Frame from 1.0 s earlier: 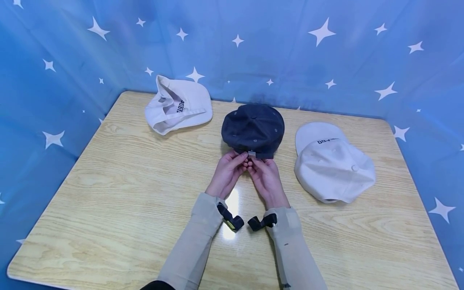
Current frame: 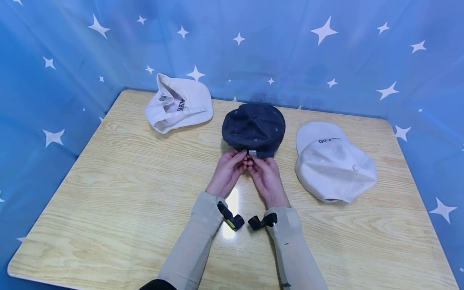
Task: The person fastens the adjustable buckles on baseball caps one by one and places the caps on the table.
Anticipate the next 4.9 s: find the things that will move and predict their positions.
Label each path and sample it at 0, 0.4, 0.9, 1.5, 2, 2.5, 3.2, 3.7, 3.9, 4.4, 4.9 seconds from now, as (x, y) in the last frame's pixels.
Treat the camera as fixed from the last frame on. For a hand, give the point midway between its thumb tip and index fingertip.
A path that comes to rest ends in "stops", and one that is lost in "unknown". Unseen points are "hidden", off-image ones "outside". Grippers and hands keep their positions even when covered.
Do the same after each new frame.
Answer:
navy baseball cap: (254, 129) (254, 129) (253, 129) (253, 129) (254, 129) (253, 129) (254, 129) (254, 130) (255, 130) (258, 128) (264, 131)
left hand: (251, 153) (251, 153) (251, 152) (250, 152) (252, 153) (250, 153) (253, 154) (253, 154) (253, 154) (249, 148) (240, 138)
right hand: (259, 155) (259, 155) (259, 155) (258, 155) (258, 155) (256, 155) (260, 153) (260, 153) (261, 153) (269, 150) (287, 149)

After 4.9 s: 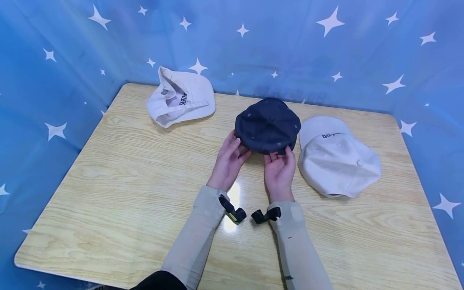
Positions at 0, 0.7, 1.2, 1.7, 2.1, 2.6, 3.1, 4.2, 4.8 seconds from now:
navy baseball cap: (268, 126) (272, 128) (276, 131) (278, 134) stops
white baseball cap with black lettering: (181, 99) (181, 99) (181, 99) (181, 99) (181, 99) (180, 98) (174, 106) (173, 111) (209, 127)
left hand: (243, 133) (248, 136) (250, 139) (220, 132) (179, 128) (169, 125) (149, 130) (159, 133) (170, 129)
right hand: (290, 144) (297, 144) (291, 137) (246, 143) (245, 146) (243, 147) (243, 146) (241, 148) (245, 143)

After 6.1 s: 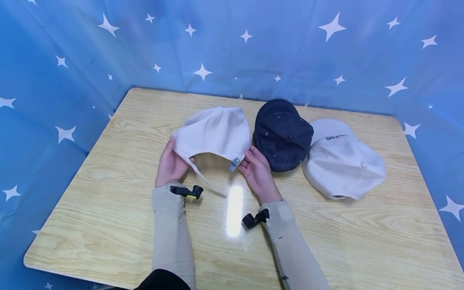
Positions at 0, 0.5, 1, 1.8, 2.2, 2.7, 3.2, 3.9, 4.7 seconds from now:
white baseball cap with black lettering: (215, 135) (203, 131) (211, 134) (220, 136) (214, 136) stops
left hand: (183, 134) (178, 131) (184, 134) (210, 148) (199, 138) (200, 139) (222, 162) (222, 162) (220, 158)
right hand: (250, 148) (247, 149) (238, 161) (238, 161) (236, 164) (235, 166) (237, 164) (237, 161) (242, 159)

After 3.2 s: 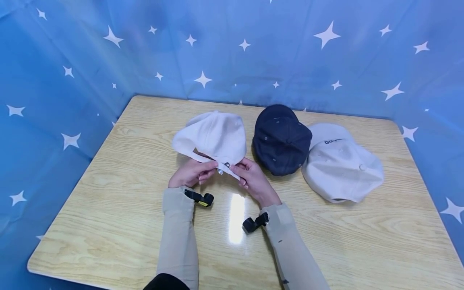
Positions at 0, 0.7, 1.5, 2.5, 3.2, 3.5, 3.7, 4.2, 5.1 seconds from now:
left hand: (222, 165) (222, 165) (220, 162) (221, 162) (221, 161) (221, 161) (221, 160) (221, 161) (236, 169)

